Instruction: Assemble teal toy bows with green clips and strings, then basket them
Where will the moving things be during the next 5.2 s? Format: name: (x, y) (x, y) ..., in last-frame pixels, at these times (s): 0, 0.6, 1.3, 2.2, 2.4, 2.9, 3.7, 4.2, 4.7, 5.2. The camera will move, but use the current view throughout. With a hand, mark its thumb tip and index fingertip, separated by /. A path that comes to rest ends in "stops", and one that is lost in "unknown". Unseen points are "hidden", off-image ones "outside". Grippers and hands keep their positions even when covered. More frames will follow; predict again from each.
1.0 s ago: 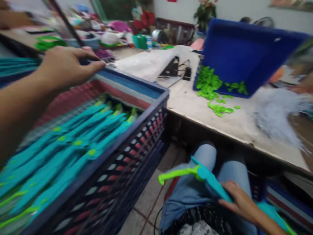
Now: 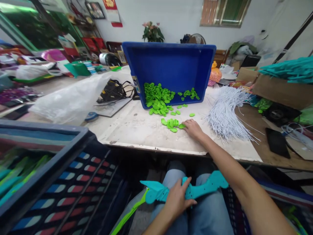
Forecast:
teal toy bow with green tips: (186, 190) (195, 194) (198, 195) (196, 196) (196, 195) (195, 196) (194, 195) (195, 207) (197, 208) (197, 210)
small green plastic clip: (183, 125) (210, 147) (210, 160) (197, 194) (198, 194) (196, 196) (196, 196) hidden hidden hidden
small green plastic clip: hidden (190, 134) (190, 134) (190, 134) (190, 134) (190, 134) (190, 134) (205, 143) (205, 137) (201, 198)
left hand: (195, 205)/(190, 178) (196, 192)/(193, 174) (200, 187)/(197, 189) (202, 190)/(198, 190) (199, 188)/(197, 190) (199, 188)/(197, 189) (200, 201)/(198, 184) (199, 214)/(194, 211) (201, 201)/(195, 202) (201, 198)/(193, 202)
right hand: (184, 128)/(181, 125) (210, 143)/(210, 145) (210, 165)/(206, 157) (196, 196)/(194, 186) (197, 199)/(193, 191) (196, 199)/(195, 194) (192, 129)/(190, 129) (205, 140)/(202, 142) (206, 140)/(203, 135) (201, 202)/(198, 194)

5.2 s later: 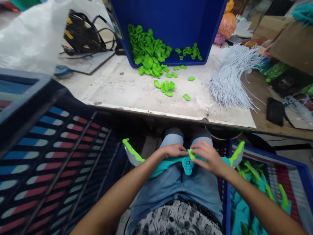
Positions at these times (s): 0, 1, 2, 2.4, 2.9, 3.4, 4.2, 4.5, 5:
teal toy bow with green tips: (187, 163) (188, 162) (185, 163) (186, 158) (181, 152) (184, 153) (184, 153) (181, 154) (179, 153)
small green plastic clip: (192, 155) (187, 166) (185, 170) hidden hidden hidden hidden hidden hidden
white bow string: hidden hidden hidden hidden (247, 95) (262, 140) (250, 147) (255, 153) (195, 187)
left hand: (192, 155)/(184, 159) (190, 162)/(187, 159) (188, 165)/(187, 157) (182, 160)/(189, 152) (170, 158)/(186, 157) (191, 175)/(199, 169) (251, 188)/(248, 188) (237, 189)/(230, 189) (131, 184)/(130, 184)
right hand: (192, 157)/(190, 152) (185, 169)/(186, 148) (183, 171)/(186, 152) (207, 145)/(204, 140) (252, 108)/(250, 106) (266, 182)/(263, 183) (253, 186)/(249, 184) (247, 186)/(251, 176) (246, 188)/(246, 178)

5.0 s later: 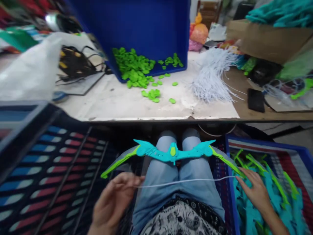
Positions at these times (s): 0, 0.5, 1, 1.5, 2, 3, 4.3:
teal toy bow with green tips: (173, 154) (174, 154) (178, 159) (178, 159) (177, 159) (161, 182) (152, 183)
small green plastic clip: (173, 151) hidden hidden hidden hidden (163, 178) (154, 180)
white bow string: (186, 181) (167, 194) (150, 182) (150, 173) (149, 173) (136, 197) (110, 180)
left hand: (120, 182)/(122, 184) (134, 180)/(138, 183) (107, 151)/(112, 151) (109, 139)/(115, 139) (106, 138)/(112, 139) (107, 163)/(113, 159) (89, 165)/(102, 163)
right hand: (239, 176)/(239, 167) (158, 159)/(155, 151) (165, 156)/(163, 151) (165, 157)/(164, 151) (164, 157)/(164, 151) (97, 160)/(103, 161) (99, 161)/(93, 165)

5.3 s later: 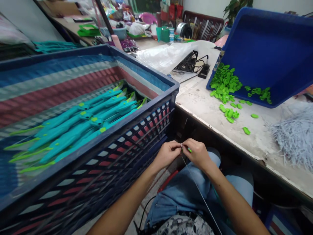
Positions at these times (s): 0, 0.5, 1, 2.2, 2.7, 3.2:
teal toy bow with green tips: (223, 206) (221, 194) (222, 209) (227, 226) (229, 208) hidden
small green plastic clip: hidden hidden hidden (235, 224) (200, 162) hidden
white bow string: (201, 194) (194, 197) (189, 196) (188, 210) outside hidden
left hand: (183, 150)/(186, 152) (181, 152)/(185, 154) (176, 156)/(179, 157) (220, 182)/(224, 173) unknown
right hand: (183, 145)/(181, 148) (184, 151)/(180, 153) (204, 161)/(201, 160) (222, 214)/(220, 194) (229, 203)/(229, 200) (216, 136)/(214, 127)

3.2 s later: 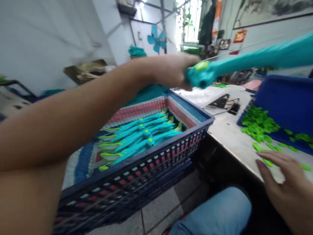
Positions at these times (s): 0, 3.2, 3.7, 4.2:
right hand: (254, 162)/(252, 154) outside outside outside

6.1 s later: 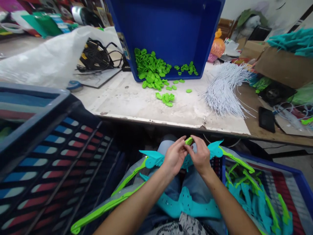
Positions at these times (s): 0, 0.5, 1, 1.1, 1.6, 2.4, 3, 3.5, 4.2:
teal toy bow with green tips: (186, 161) (182, 160) (182, 160) (182, 160) (182, 160) (182, 160) (183, 160) (184, 150) (188, 155)
small green plastic clip: (189, 141) (184, 160) (183, 161) (183, 160) (183, 158) (183, 161) (185, 159) hidden hidden
small green plastic clip: hidden hidden hidden hidden hidden hidden (170, 104) (192, 119) (189, 155)
left hand: (185, 142)/(186, 136) (182, 149)/(184, 148) (185, 155)/(185, 152) (185, 155)/(185, 151) (185, 154)/(185, 151) (186, 157)/(185, 151) (182, 172)/(184, 152) (185, 152)/(180, 152) (191, 149)/(188, 152)
right hand: (187, 145)/(187, 135) (188, 162)/(183, 157) (184, 163)/(182, 158) (183, 163)/(183, 153) (184, 162)/(181, 151) (183, 162)/(182, 144) (168, 107)/(168, 106) (192, 112)/(191, 113) (190, 158)/(187, 154)

